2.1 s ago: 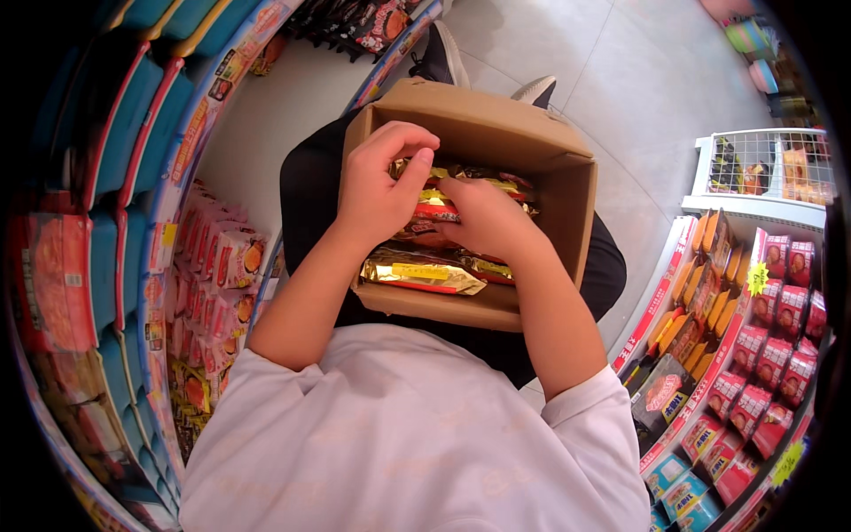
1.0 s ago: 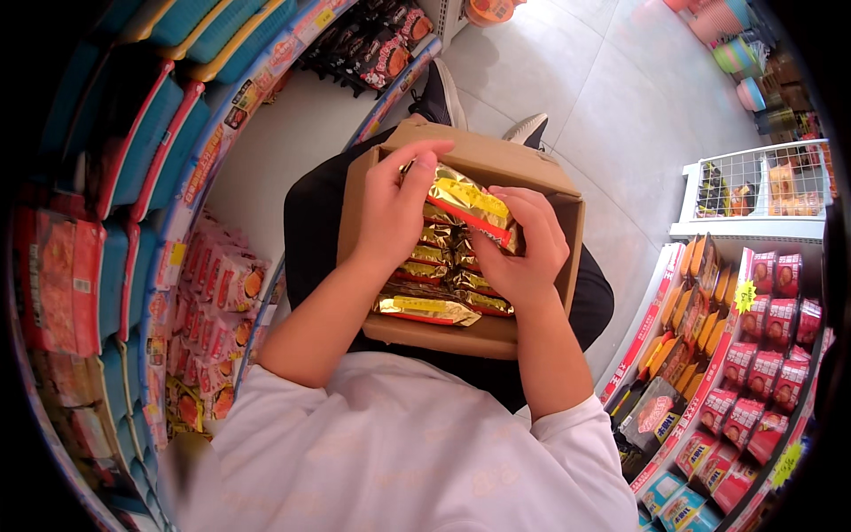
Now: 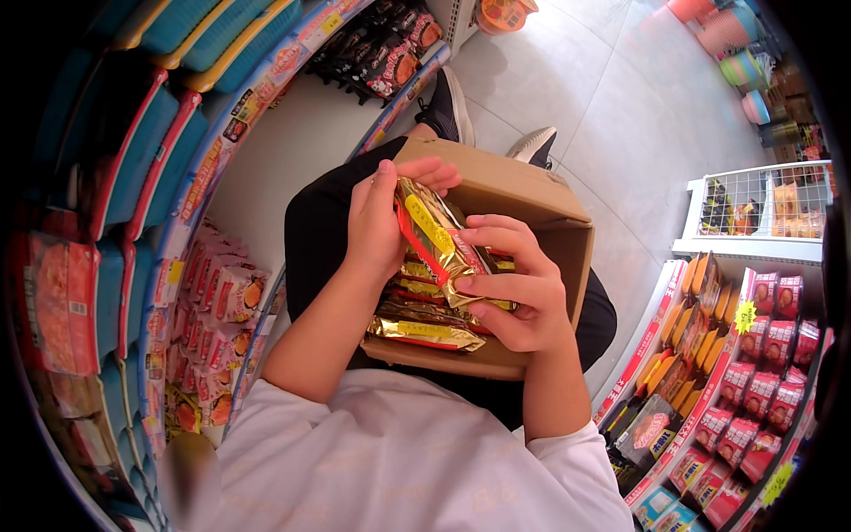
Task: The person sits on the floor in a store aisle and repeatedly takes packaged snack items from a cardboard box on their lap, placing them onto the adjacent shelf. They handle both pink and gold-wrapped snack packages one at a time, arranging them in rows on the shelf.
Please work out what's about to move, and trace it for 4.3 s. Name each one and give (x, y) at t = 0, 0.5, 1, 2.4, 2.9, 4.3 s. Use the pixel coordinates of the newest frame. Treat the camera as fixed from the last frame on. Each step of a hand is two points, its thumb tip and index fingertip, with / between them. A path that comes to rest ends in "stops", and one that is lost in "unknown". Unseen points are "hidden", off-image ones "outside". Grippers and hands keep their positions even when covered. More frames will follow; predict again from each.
gold noodle packet: (441, 239) (445, 238) (457, 234) (473, 257) (468, 252) (470, 248)
left hand: (383, 157)/(435, 159) (381, 158)/(433, 158) (388, 164)/(429, 162) (453, 197)/(468, 199) (443, 187)/(452, 197) (438, 188)/(447, 188)
right hand: (468, 312)/(461, 286) (475, 286)/(488, 279) (503, 273)/(515, 266) (498, 280)/(517, 285) (483, 280)/(490, 249) (488, 274)/(503, 248)

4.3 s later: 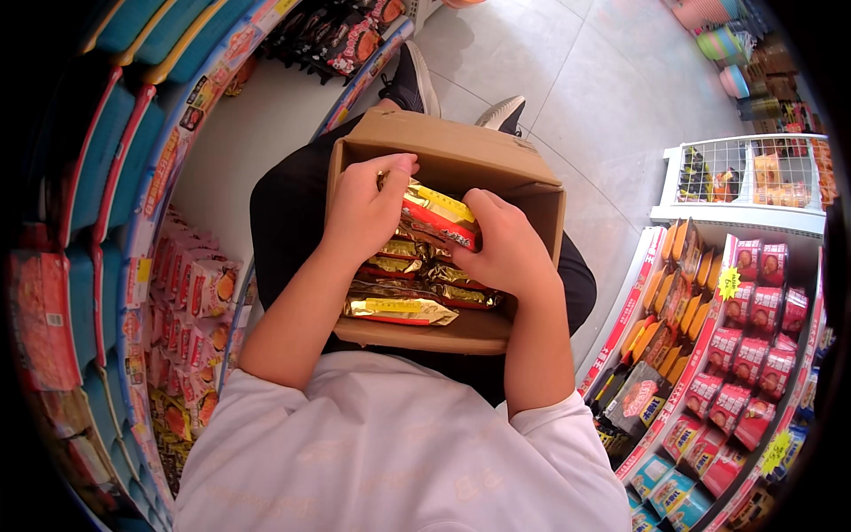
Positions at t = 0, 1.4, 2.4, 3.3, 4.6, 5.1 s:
open cardboard box: (447, 237) (447, 237) (419, 244) (407, 224) (416, 228) (432, 233)
gold noodle packet: (436, 218) (434, 175) (240, 103) (236, 85) (232, 80) (246, 76)
left hand: (399, 158)/(410, 158) (403, 169)/(401, 141) (235, 109)/(225, 107) (243, 103)/(230, 109) (236, 108)/(216, 119) (339, 212)/(329, 169)
right hand: (457, 244)/(471, 217) (507, 186)/(512, 145) (360, 168)/(358, 154) (370, 174)/(364, 158) (365, 178)/(364, 162) (349, 145)/(352, 123)

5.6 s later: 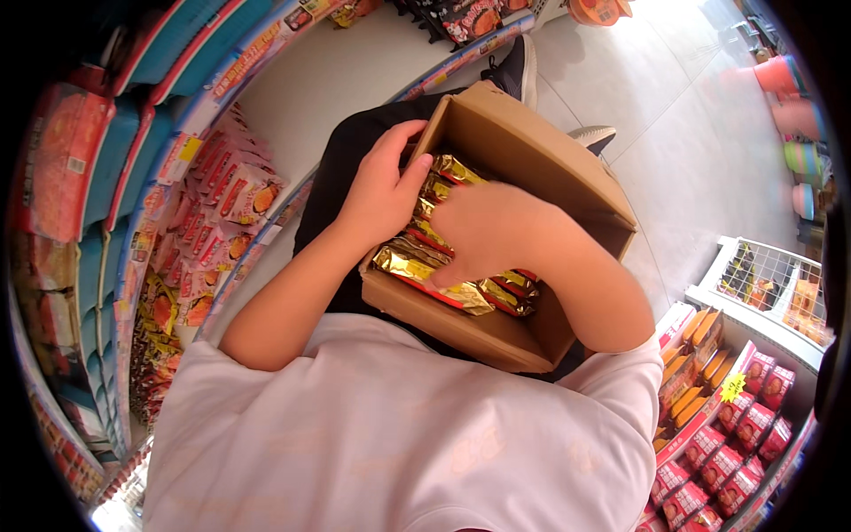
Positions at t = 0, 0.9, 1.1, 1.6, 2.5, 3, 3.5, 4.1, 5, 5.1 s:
open cardboard box: (492, 229) (498, 231) (499, 230) (493, 238) (496, 227) (493, 218) (490, 206) (488, 201) (492, 193) (493, 193)
gold noodle packet: (428, 277) (449, 241) (452, 240) (481, 210) (352, 42) (353, 25) (345, 24) (350, 17) (346, 8) (346, 9)
left hand: (426, 156)/(425, 125) (427, 152)/(427, 125) (429, 155)/(428, 129) (452, 200)/(445, 155) (340, 53)/(340, 48) (347, 36)/(333, 30) (338, 37)/(317, 36) (341, 29)/(321, 35) (365, 31)/(373, 16) (365, 30)/(373, 15)
right hand: (437, 285)/(472, 246) (455, 236)/(450, 198) (462, 229)/(447, 192) (491, 187)/(472, 156) (464, 123)/(479, 106) (478, 129)/(482, 122) stops

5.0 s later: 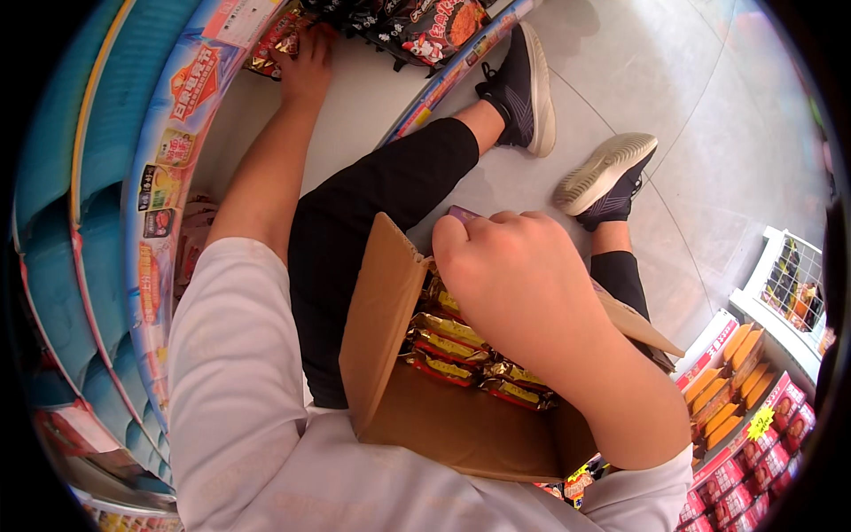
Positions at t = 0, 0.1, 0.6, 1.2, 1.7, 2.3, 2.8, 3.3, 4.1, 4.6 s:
open cardboard box: (492, 356) (493, 357) (492, 363) (499, 392) (506, 387) (513, 390) (509, 381) (509, 379) (505, 370) (505, 370)
gold noodle packet: hidden hidden hidden hidden (477, 283) (481, 258) (477, 341) (586, 280) (674, 235) (644, 227)
left hand: (317, 63)/(322, 40) (317, 62)/(322, 39) (349, 103)/(350, 79) (482, 257)/(494, 212) (486, 256)/(481, 241) (473, 242)/(466, 231) (467, 228)/(464, 223) (464, 233)/(467, 223) (710, 189)/(673, 129) (636, 134)/(637, 133)
right hand: (474, 265)/(479, 262) (475, 264)/(480, 262) (470, 252)/(474, 248) (473, 249)/(483, 230) (488, 285)/(491, 274) (498, 265)/(497, 258) (515, 352)/(518, 323) (659, 317)/(662, 280) (663, 257)/(699, 250) (655, 238)/(688, 226)

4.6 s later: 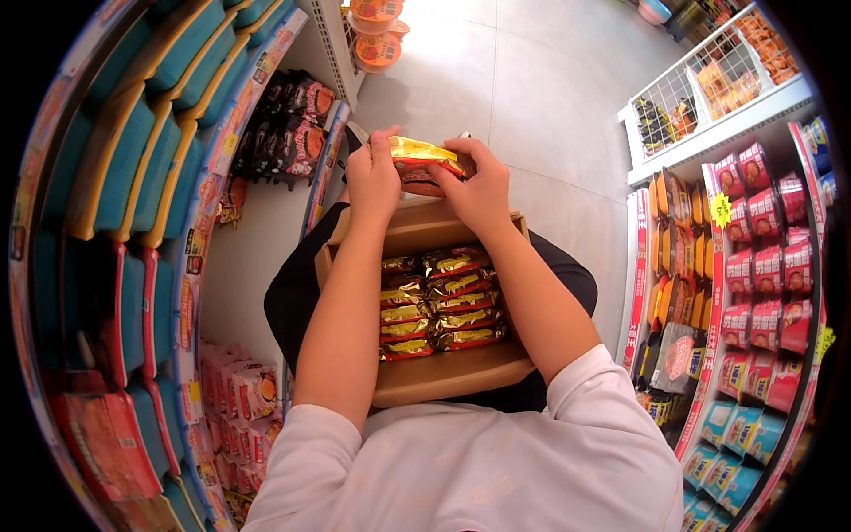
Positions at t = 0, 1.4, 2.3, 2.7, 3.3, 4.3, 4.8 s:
gold noodle packet: (425, 165) (412, 169) (417, 166) (417, 166) (412, 173) (408, 168) (410, 163)
left hand: (378, 132)/(395, 132) (357, 140)/(386, 139) (373, 134)/(388, 140) (367, 135)/(389, 140) (357, 140)/(382, 147) (343, 143)/(374, 146) (351, 137)/(379, 138)
right hand: (436, 164)/(449, 145) (456, 141)/(442, 144) (463, 135)/(453, 161) (464, 132)/(453, 164) (449, 142)/(442, 162) (442, 145)/(441, 141) (440, 141)/(436, 150)

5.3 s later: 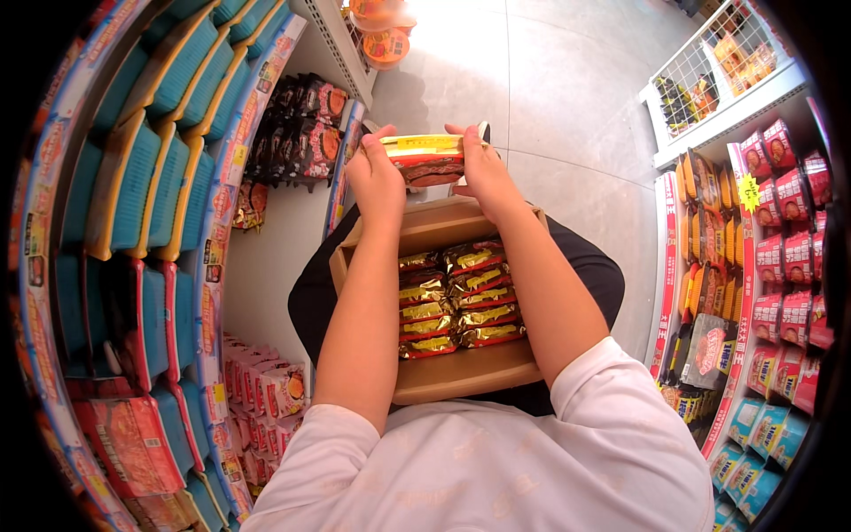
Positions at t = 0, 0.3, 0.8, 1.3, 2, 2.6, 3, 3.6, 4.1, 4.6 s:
gold noodle packet: (424, 158) (420, 156) (439, 124) (418, 147) (285, 207) (261, 218) (258, 215) (262, 205) stops
left hand: (366, 137)/(393, 133) (352, 145)/(380, 137) (384, 141)/(408, 133) (406, 147)/(407, 140) (281, 208)/(278, 203) (256, 220)/(241, 217) (255, 224)/(234, 240) (259, 213)/(252, 236) (287, 223)/(274, 221) (395, 162)/(393, 156)
right hand: (471, 125)/(446, 131) (433, 146)/(448, 131) (461, 129)/(457, 127) (453, 130)/(438, 128) (413, 196)/(420, 188) (389, 216)/(407, 226) (393, 213)/(411, 223) (397, 214)/(414, 225) (392, 211)/(411, 222) (382, 222)/(388, 223)

